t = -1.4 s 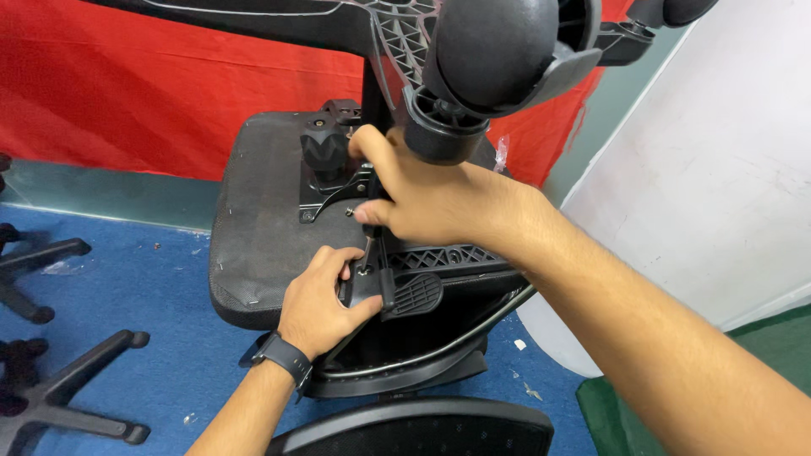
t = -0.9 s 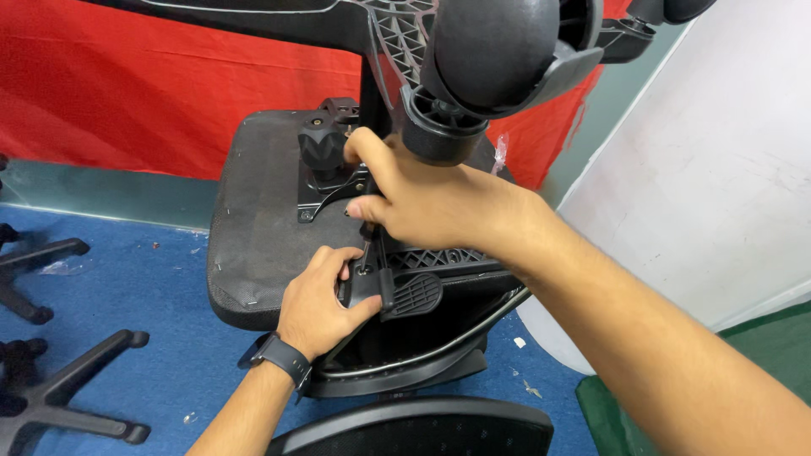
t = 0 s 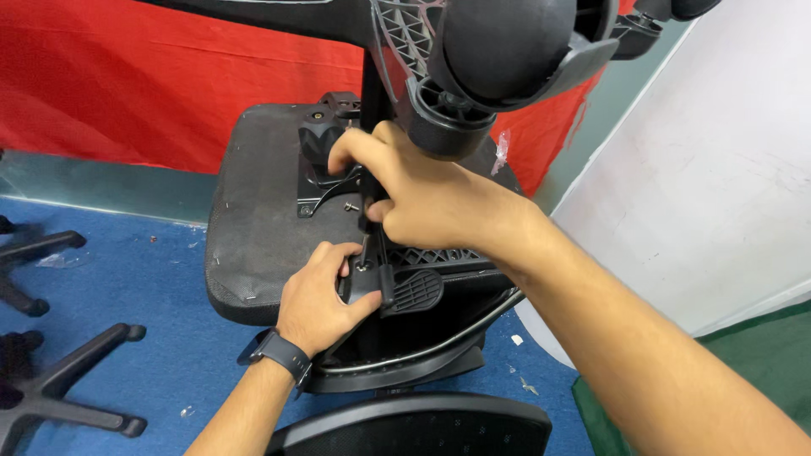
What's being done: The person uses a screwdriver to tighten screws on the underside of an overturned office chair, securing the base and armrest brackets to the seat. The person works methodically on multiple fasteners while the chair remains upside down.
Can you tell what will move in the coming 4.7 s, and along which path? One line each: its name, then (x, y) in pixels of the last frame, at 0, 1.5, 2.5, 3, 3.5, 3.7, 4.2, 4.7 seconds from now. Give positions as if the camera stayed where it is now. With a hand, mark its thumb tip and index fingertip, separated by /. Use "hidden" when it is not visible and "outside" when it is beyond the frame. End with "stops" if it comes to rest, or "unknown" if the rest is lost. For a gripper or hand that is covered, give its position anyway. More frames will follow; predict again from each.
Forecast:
left hand: (378, 298)/(359, 251) (265, 224)/(278, 218) (356, 273)/(349, 255) stops
right hand: (367, 212)/(338, 167) (342, 185)/(342, 124) (348, 200)/(393, 163) (360, 183)/(382, 161) (374, 226)/(355, 193) (375, 186)/(411, 178) (375, 202)/(384, 184) (362, 182)/(380, 139)

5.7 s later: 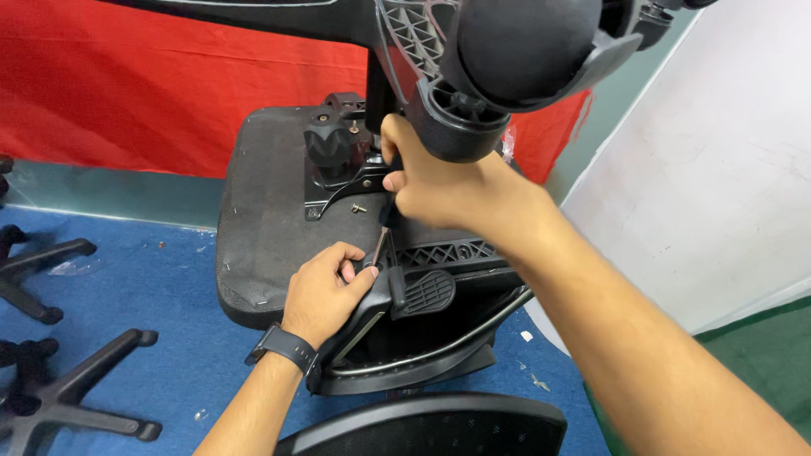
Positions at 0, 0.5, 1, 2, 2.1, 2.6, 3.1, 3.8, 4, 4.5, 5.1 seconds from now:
left hand: (372, 273)/(359, 260) (372, 274)/(358, 261) (321, 232)/(335, 245) (363, 262)/(363, 253) (362, 261)/(362, 253) (361, 262)/(363, 258) (362, 257)/(363, 259) (363, 258)/(363, 260) (363, 258)/(363, 260) (362, 260)/(360, 262) (359, 265)/(357, 260)
right hand: (386, 181)/(394, 156) (397, 201)/(382, 198) (406, 198)/(398, 182) (385, 214)/(377, 183) (362, 198)/(396, 153) (386, 190)/(403, 153) (379, 187)/(403, 177) (383, 220)/(397, 149) (386, 194)/(411, 176) (384, 195)/(385, 189) (359, 194)/(393, 171)

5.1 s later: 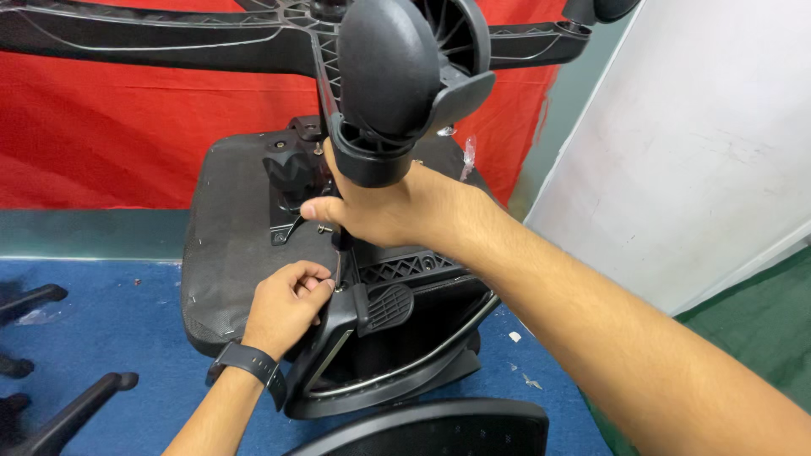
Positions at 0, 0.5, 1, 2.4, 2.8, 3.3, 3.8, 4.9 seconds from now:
black-handled screwdriver: (342, 237) (344, 253) hidden (343, 260) (335, 258) (344, 242) (340, 236) (362, 233)
left hand: (329, 285)/(328, 280) (327, 287)/(324, 286) (318, 283)/(320, 281) (319, 289)/(330, 267) (330, 292)/(335, 268) (341, 291)/(346, 270) (342, 291)/(347, 272) (347, 288)/(351, 270)
right hand: (314, 218)/(346, 193) (327, 230)/(327, 215) (312, 265)/(291, 207) (309, 219)/(321, 204) (294, 236)/(299, 215) (331, 204)/(346, 176) (316, 218)/(313, 203) (371, 198)/(364, 187)

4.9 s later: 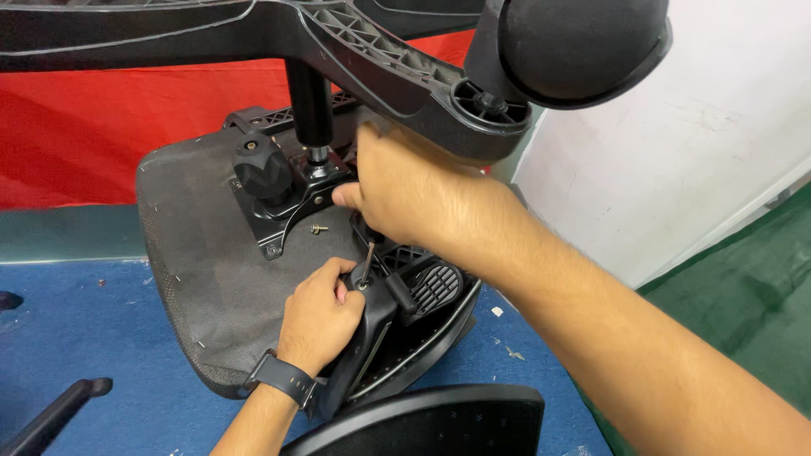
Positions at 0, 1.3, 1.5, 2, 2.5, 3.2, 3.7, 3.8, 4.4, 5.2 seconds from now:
black-handled screwdriver: (374, 237) (357, 218) (363, 219) (363, 228) (360, 221) (349, 218) (357, 229) (361, 228) (396, 234) (399, 222)
left hand: (351, 292)/(351, 270) (355, 280)/(352, 271) (357, 277)/(353, 268) (363, 284)/(360, 267) (367, 283)/(363, 273) (340, 283)/(350, 269) (347, 285)/(352, 274) (347, 284)/(352, 274) (343, 287)/(346, 273) (361, 294)/(345, 271)
right hand: (381, 197)/(372, 185) (354, 228)/(337, 201) (344, 193)/(380, 148) (337, 198)/(375, 176) (340, 190)/(370, 172) (328, 227)/(307, 154) (339, 209)/(365, 171) (347, 220)/(347, 196) (390, 224)/(402, 197) (392, 182)/(412, 182)

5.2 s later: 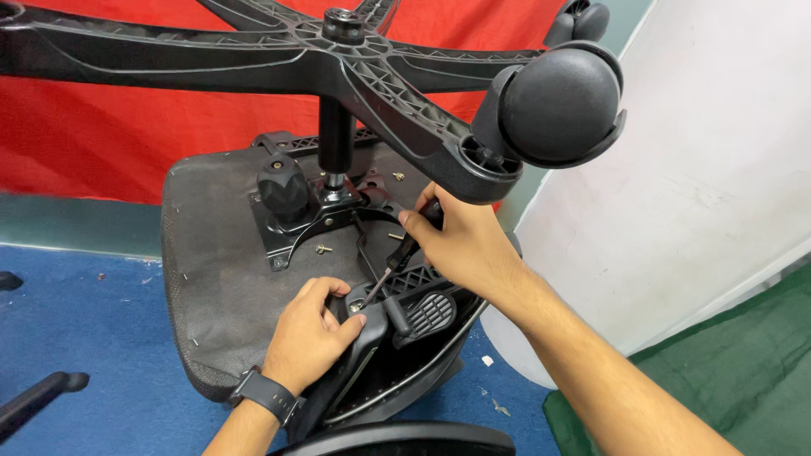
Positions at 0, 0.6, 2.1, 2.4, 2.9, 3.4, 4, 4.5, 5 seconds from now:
black-handled screwdriver: (403, 253) (401, 237) (411, 232) (412, 233) (418, 246) (473, 231) (432, 259) (406, 282) (457, 305)
chair lever with ribbed paddle: (428, 315) (428, 315) (428, 315) (428, 315) (428, 315) (428, 315) (441, 305) hidden hidden
left hand: (359, 319)/(346, 295) (376, 325)/(367, 287) (410, 332)/(393, 273) (411, 330)/(393, 273) (412, 327)/(392, 281) (414, 324)/(394, 276) (414, 326)/(391, 276) stops
right hand: (400, 217)/(419, 218) (401, 194)/(414, 195) (404, 191)/(431, 181) (405, 192)/(429, 192) (413, 228)/(425, 230) (491, 184)/(484, 194) (423, 290)/(433, 254) (396, 303)/(417, 281) (412, 299)/(423, 280)

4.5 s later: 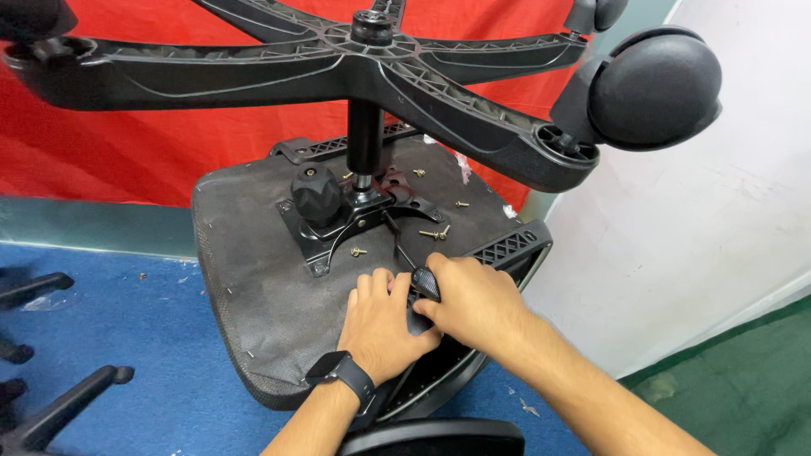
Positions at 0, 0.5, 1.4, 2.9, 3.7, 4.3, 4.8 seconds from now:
black-handled screwdriver: (431, 286) (484, 310) (461, 224) (442, 245) (438, 238) (441, 240) (442, 246)
left hand: (437, 329)/(413, 285) (434, 333)/(411, 283) (435, 333)/(409, 279) (380, 304)/(386, 298) (383, 306)/(387, 296) (423, 344)/(387, 276) (422, 338)/(388, 279)
right hand: (422, 308)/(443, 285) (437, 303)/(448, 283) (440, 224)/(462, 173) (452, 214)/(485, 179) (444, 200)/(473, 175) (450, 202)/(481, 180) (446, 206)/(480, 182)

